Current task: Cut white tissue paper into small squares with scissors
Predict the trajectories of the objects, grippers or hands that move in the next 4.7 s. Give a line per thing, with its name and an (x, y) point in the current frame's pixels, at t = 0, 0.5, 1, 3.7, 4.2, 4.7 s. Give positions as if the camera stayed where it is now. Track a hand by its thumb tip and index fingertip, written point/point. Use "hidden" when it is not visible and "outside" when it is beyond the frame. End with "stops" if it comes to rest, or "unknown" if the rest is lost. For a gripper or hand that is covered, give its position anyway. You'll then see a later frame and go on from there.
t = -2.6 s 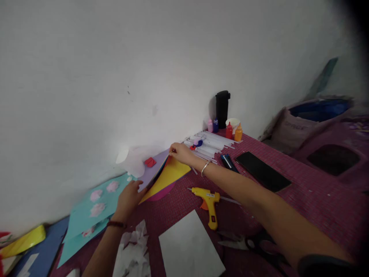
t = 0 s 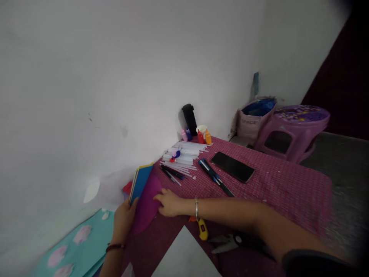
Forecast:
magenta paper circle: (145, 206) (141, 204) (141, 197) (135, 203) stops
bunch of pens: (171, 173) (171, 173) (167, 172) (142, 207) stops
pile of white glue sticks: (182, 157) (182, 157) (182, 157) (173, 167) (171, 170) (174, 168)
left hand: (136, 198)/(136, 199) (138, 202)/(140, 203) (139, 206)/(142, 206) (134, 204)/(136, 205) unknown
right hand: (158, 209)/(153, 201) (143, 197)/(138, 192) (168, 164)/(168, 157) (160, 177)/(159, 175) (182, 148)/(183, 144) (165, 184)/(161, 181)

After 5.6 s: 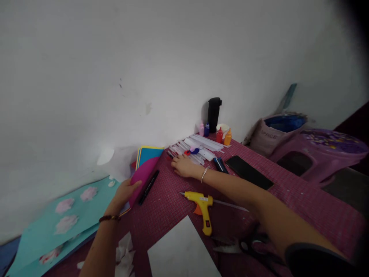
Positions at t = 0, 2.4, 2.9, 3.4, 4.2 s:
bunch of pens: (149, 186) (149, 186) (164, 179) (178, 173) (176, 175)
right hand: (172, 172)/(171, 170) (180, 168)/(181, 163) unknown

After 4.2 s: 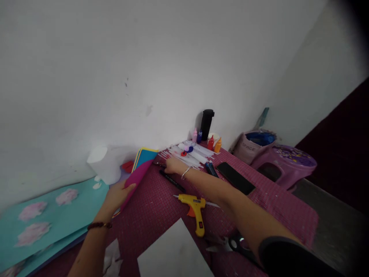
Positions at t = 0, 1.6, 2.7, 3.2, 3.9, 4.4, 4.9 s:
bunch of pens: (171, 177) (192, 206) hidden (203, 176) (209, 195) stops
teal sheets with pink paper flowers: (49, 218) (49, 218) (49, 218) (49, 218) (30, 233) (38, 232) (15, 233)
right hand: (164, 170)/(167, 167) (211, 241)/(213, 230) unknown

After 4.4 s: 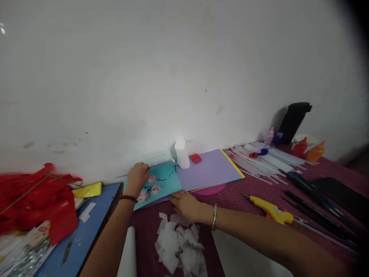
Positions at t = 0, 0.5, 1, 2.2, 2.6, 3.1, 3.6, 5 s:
teal sheets with pink paper flowers: (155, 183) (147, 179) (149, 178) (139, 161) (130, 160) (141, 194) (141, 196) (137, 194)
white tissue paper roll: (182, 153) (182, 153) (182, 153) (182, 153) (182, 153) (182, 153) (182, 153) (152, 161)
left hand: (148, 168)/(149, 171) (155, 187)/(153, 173) (152, 180)/(152, 182) (140, 157)/(141, 159) (123, 159)/(126, 157) (147, 208)/(150, 210) (152, 206)/(158, 206) (182, 182)/(182, 180)
right hand: (175, 209)/(171, 204) (168, 188)/(160, 176) (175, 208)/(174, 206) (151, 198)/(143, 194) (143, 192)/(136, 188) (200, 191)/(193, 183) (209, 187)/(205, 180) (156, 162)/(148, 152)

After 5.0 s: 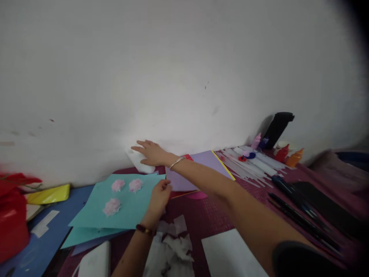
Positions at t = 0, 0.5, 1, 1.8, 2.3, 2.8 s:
stack of colored paper sheets: (199, 169) (195, 157) (207, 133) (211, 185) (270, 119) outside
white tissue paper roll: (139, 160) (147, 156) stops
small red paper pieces: (188, 158) (189, 155) hidden hidden hidden (213, 159)
left hand: (172, 185)/(173, 182) (177, 158)/(176, 154) (193, 165)/(182, 155) (197, 195)/(192, 193) (206, 169)/(201, 159) (201, 184)/(206, 180)
right hand: (144, 162)/(135, 150) (209, 166)/(201, 161) (245, 143)/(234, 143) (261, 194)/(246, 180) (324, 151)/(307, 152) outside

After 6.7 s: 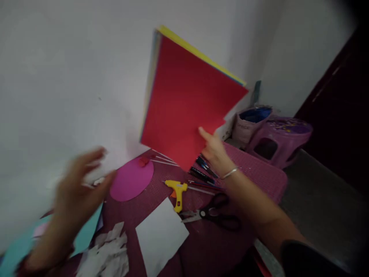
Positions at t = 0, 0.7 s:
stack of colored paper sheets: (187, 100) (213, 135)
right hand: (197, 127)/(199, 121) (223, 142)/(221, 139)

